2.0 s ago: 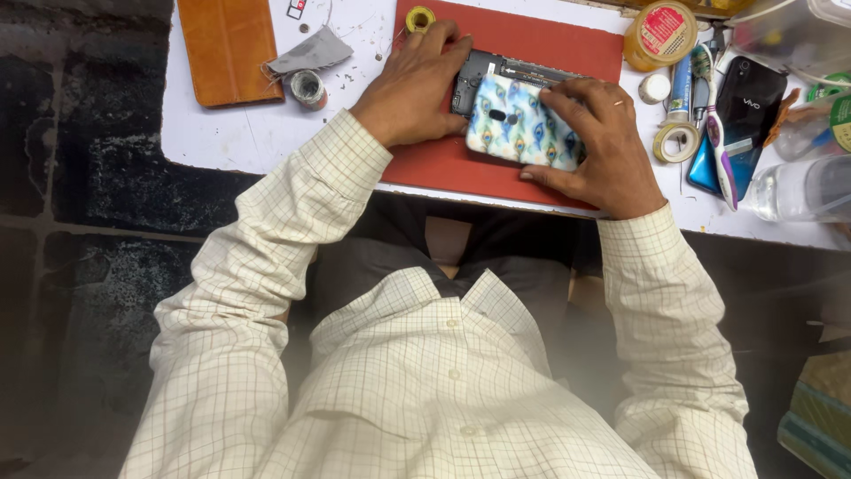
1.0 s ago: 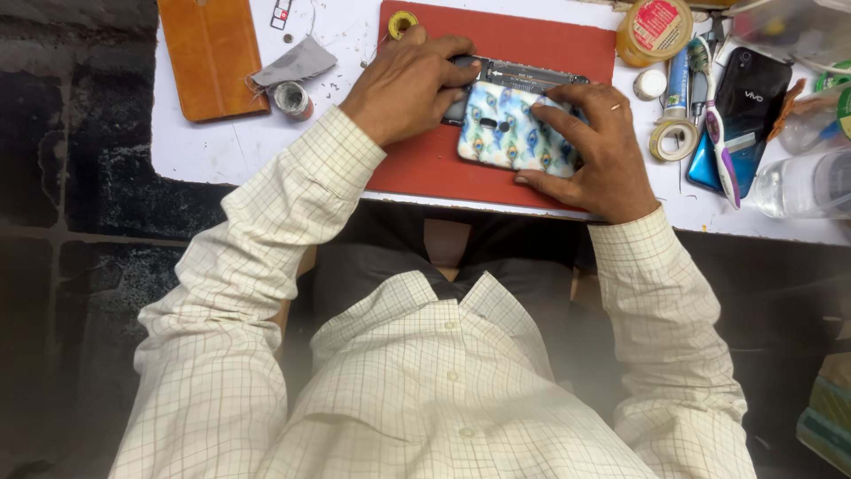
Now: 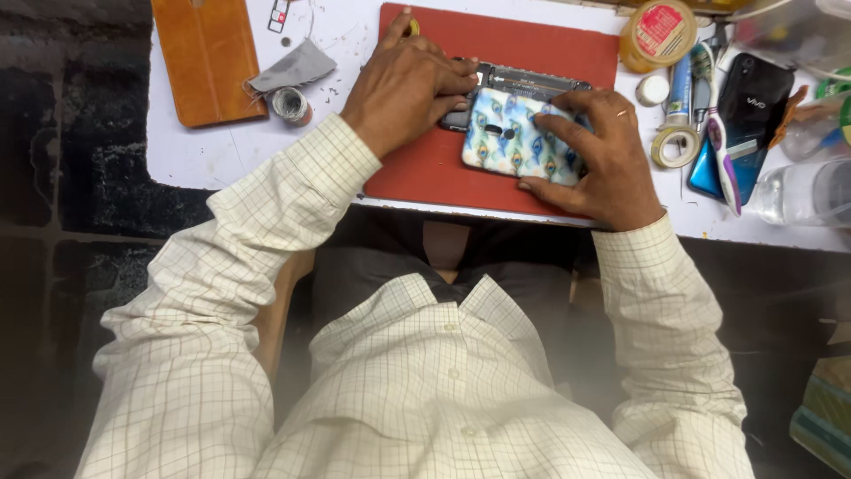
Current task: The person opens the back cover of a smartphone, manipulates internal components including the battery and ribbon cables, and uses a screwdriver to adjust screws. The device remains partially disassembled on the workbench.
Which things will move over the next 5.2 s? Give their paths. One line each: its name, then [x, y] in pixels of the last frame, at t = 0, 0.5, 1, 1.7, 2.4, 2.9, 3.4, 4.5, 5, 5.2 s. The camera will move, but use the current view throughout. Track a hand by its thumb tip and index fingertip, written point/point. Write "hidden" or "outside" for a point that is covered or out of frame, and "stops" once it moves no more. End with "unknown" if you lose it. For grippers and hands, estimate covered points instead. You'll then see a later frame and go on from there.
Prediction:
blue and white patterned phone back cover: [528, 137] [538, 89] [533, 102] [533, 106] [529, 135] [529, 138] [533, 140] stops
left hand: [463, 102]/[473, 84] [447, 77]/[464, 68] [439, 80]/[457, 39] [448, 101]/[467, 64] [465, 98]/[469, 44] [459, 107]/[461, 68] [461, 105]/[462, 63] [460, 112]/[461, 68] [459, 102]/[459, 69] [452, 89]/[459, 66]
right hand: [524, 184]/[540, 123] [540, 132]/[551, 73] [532, 121]/[542, 59] [536, 158]/[534, 96] [535, 183]/[542, 124] [533, 188]/[542, 126] [511, 62]/[516, 42] [484, 68]/[495, 60] [539, 171]/[544, 116] [543, 196]/[549, 133]

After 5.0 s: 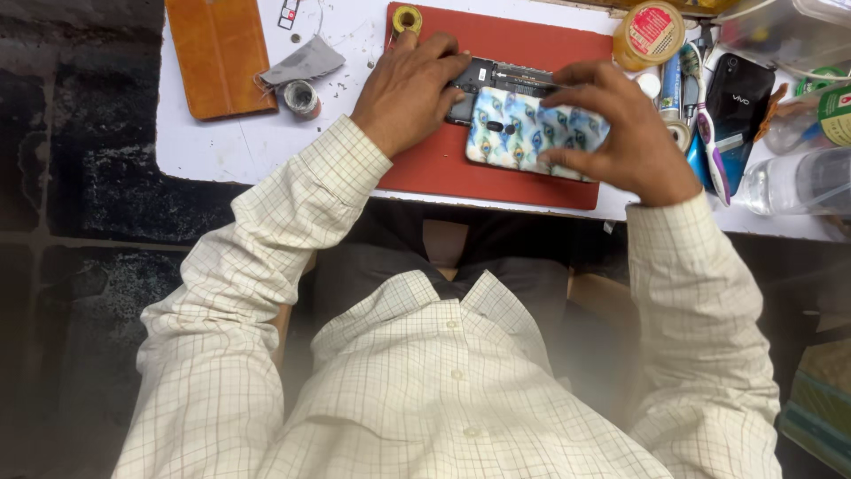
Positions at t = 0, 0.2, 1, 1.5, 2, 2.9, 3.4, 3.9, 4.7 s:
blue and white patterned phone back cover: [536, 133] [537, 134] [538, 121] [537, 78] [531, 62] [529, 61] [523, 74] stops
left hand: [460, 94]/[460, 61] [453, 81]/[461, 57] [446, 130]/[443, 107] [447, 89]/[443, 90] [450, 90]/[443, 89] [419, 79]/[435, 50] [286, 142]/[289, 132] [414, 163]/[407, 162] [425, 149]/[415, 146]
right hand: [541, 162]/[546, 108] [544, 188]/[550, 125] [547, 167]/[560, 108] [552, 118]/[566, 65] [544, 104]/[554, 52] [555, 96]/[565, 57] [692, 209]/[702, 205] [686, 214]/[695, 214] [718, 206]/[727, 202]

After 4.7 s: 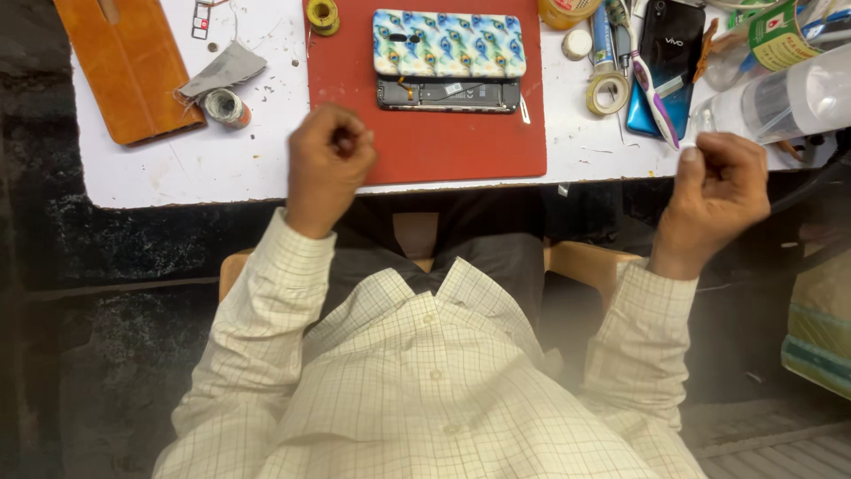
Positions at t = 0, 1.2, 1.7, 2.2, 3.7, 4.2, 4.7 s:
grey precision screwdriver: hidden [660, 46] [547, 78] [479, 100] [469, 123] [497, 87] [476, 81]
purple and white toothbrush: [645, 79] [655, 34] [660, 39] stops
left hand: [370, 136]/[358, 136] [392, 116]/[369, 97] [397, 122]/[372, 106] [396, 121]/[370, 103] [411, 128]/[392, 108] [396, 138]/[408, 102] [398, 145]/[412, 103]
right hand: [685, 153]/[694, 147] [682, 43]/[681, 29] [581, 89]/[564, 76] [469, 110]/[488, 76] [476, 122]/[502, 104] [495, 91]/[532, 72] [463, 90]/[484, 67]

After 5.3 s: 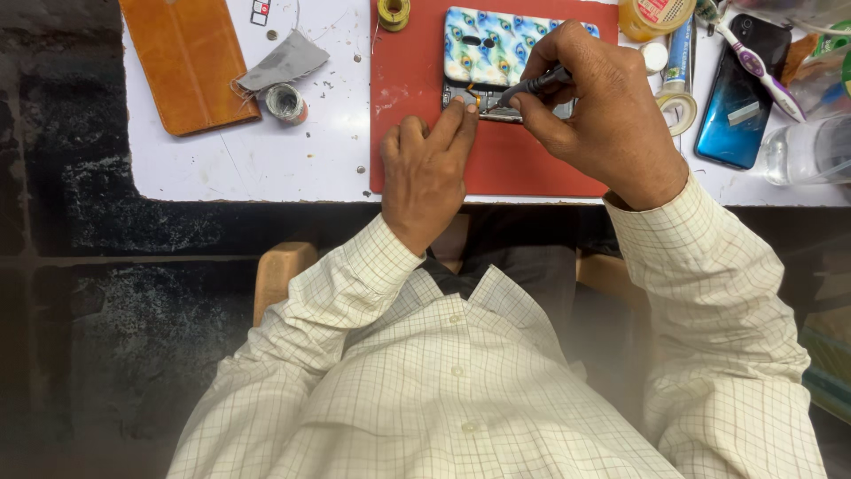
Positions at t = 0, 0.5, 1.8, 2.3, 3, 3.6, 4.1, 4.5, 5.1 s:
grey precision screwdriver: [532, 87] [518, 86] [514, 89] [512, 88] [527, 80] [516, 88] [520, 90] [520, 90] [540, 80]
left hand: [447, 148]/[468, 107] [447, 148]/[468, 104] [448, 147]/[468, 102] [449, 148]/[469, 106] [446, 143]/[459, 113] [452, 144]/[468, 106] [453, 142]/[464, 102] [451, 141]/[461, 99] [463, 135]/[456, 93]
right hand: [517, 96]/[543, 75] [513, 105]/[519, 64] [503, 99]/[496, 60] [495, 109]/[485, 62] [500, 89]/[513, 53] [496, 106]/[511, 59] [504, 105]/[516, 65] [521, 105]/[505, 73] [536, 92]/[535, 66]

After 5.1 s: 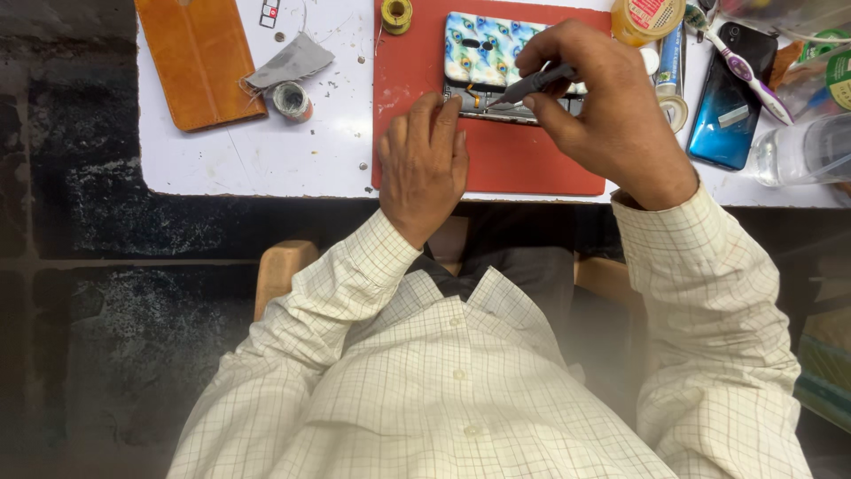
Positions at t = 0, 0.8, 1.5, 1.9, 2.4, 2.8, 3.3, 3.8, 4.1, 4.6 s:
grey precision screwdriver: [535, 82] [642, 122] [636, 123] [543, 98] [524, 91] [514, 91] [531, 96] [550, 102] [561, 101] [563, 104]
left hand: [460, 137]/[454, 97] [452, 94]/[444, 92] [453, 115]/[442, 110] [448, 154]/[440, 137] [450, 153]/[441, 135] [452, 156]/[443, 136] [468, 128]/[457, 107] [465, 103]/[475, 110] [468, 108]/[480, 109] [472, 113]/[481, 113]
right hand: [531, 94]/[530, 69] [632, 128]/[661, 127] [624, 129]/[655, 120] [539, 104]/[554, 85] [521, 102]/[527, 78] [511, 102]/[517, 75] [527, 104]/[543, 74] [540, 115]/[574, 80] [554, 109]/[595, 81] [553, 115]/[592, 81]

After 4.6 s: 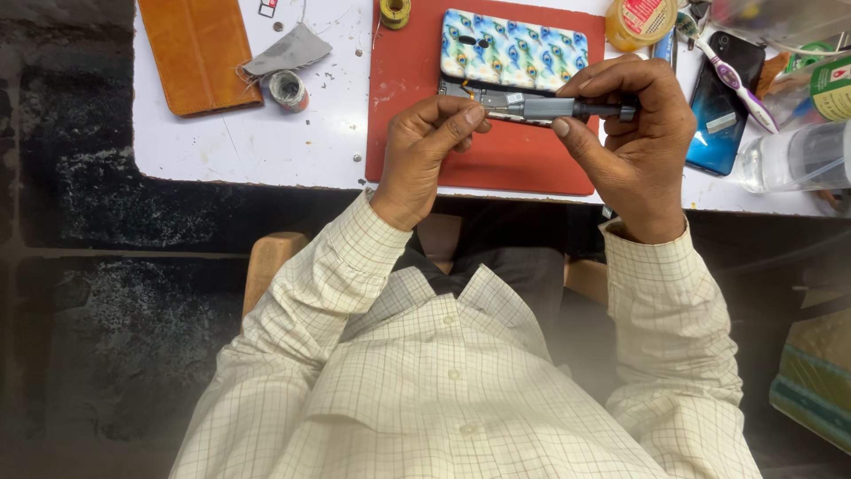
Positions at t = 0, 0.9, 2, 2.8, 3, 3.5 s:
grey precision screwdriver: [564, 109] [557, 110] [526, 95] [517, 94] [510, 88] [503, 84]
left hand: [473, 114]/[481, 115] [472, 115]/[478, 116] [448, 154]/[464, 106] stops
right hand: [554, 119]/[593, 88] [548, 121]/[585, 91] [521, 108]/[534, 85] [508, 104]/[520, 79] [503, 109]/[513, 72] [490, 107]/[489, 53]

